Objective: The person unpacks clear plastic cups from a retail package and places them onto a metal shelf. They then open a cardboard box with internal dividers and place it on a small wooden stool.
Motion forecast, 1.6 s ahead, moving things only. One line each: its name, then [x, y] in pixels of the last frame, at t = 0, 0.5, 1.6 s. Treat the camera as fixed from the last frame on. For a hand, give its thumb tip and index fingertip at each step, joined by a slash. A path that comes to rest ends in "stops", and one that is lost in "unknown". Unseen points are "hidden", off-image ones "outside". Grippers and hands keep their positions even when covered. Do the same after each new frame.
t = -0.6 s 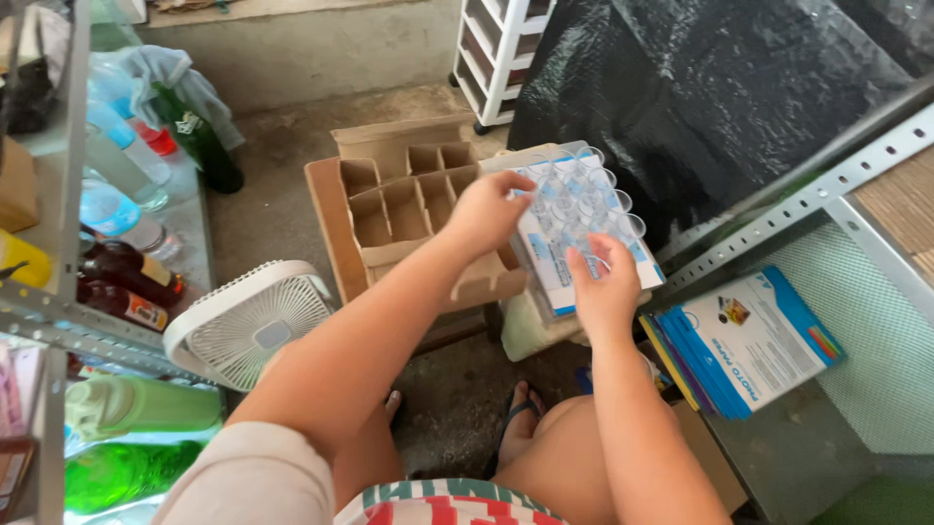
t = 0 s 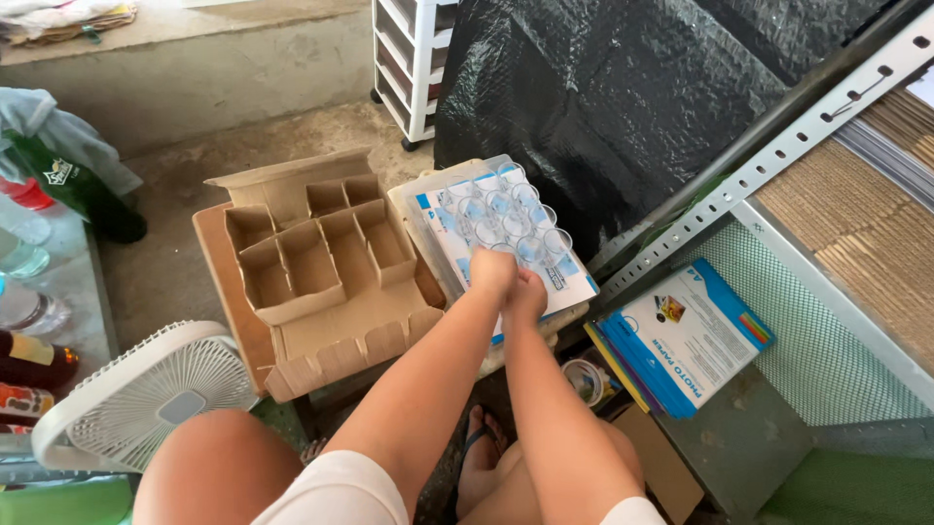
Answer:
left hand: [514, 256]/[515, 254] [530, 264]/[504, 238] [377, 261]/[378, 236]
right hand: [504, 271]/[510, 270] [522, 272]/[517, 264] [390, 267]/[414, 221]

